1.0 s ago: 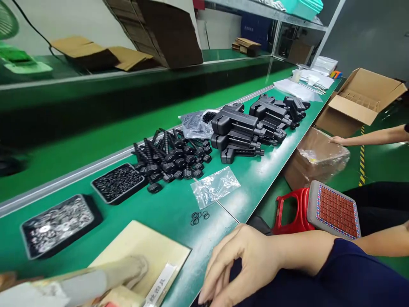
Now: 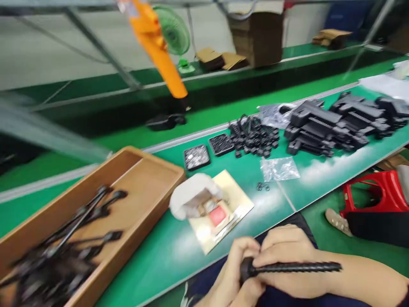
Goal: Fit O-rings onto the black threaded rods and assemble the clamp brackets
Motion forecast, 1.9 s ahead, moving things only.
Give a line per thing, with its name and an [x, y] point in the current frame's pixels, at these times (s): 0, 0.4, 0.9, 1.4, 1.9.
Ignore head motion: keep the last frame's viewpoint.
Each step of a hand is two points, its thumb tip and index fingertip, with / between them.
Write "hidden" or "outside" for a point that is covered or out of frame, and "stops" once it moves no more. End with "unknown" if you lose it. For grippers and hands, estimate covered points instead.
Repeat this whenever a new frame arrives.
black threaded rod: [291, 268] [272, 281] [266, 296] [266, 299] [251, 261]
left hand: [254, 287]/[260, 256] [253, 266]/[247, 254] [257, 279]/[258, 268] [256, 281]/[256, 264] [247, 250]/[251, 269]
right hand: [252, 281]/[252, 277] [268, 256]/[255, 264] [247, 288]/[257, 266] [260, 269]/[250, 266] [251, 260]/[250, 252]

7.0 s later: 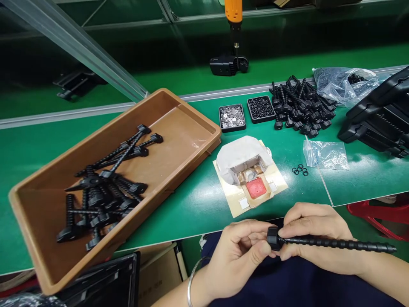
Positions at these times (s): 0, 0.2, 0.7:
black threaded rod: [329, 243] [340, 253] [302, 265]
left hand: [271, 247]/[281, 232] [272, 251]/[284, 240] [281, 247]/[281, 238]
right hand: [279, 259]/[276, 243] [288, 254]/[280, 251] [289, 236]/[278, 243]

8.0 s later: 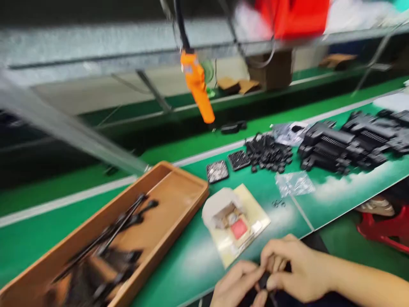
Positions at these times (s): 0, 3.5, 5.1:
left hand: [266, 298]/[268, 275] [130, 276]/[125, 278] unknown

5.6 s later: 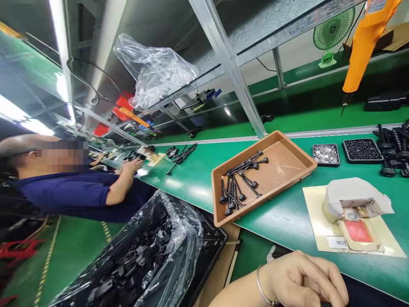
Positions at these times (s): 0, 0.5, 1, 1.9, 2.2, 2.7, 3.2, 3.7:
left hand: outside outside [358, 306]/outside outside/[403, 289] outside outside outside outside

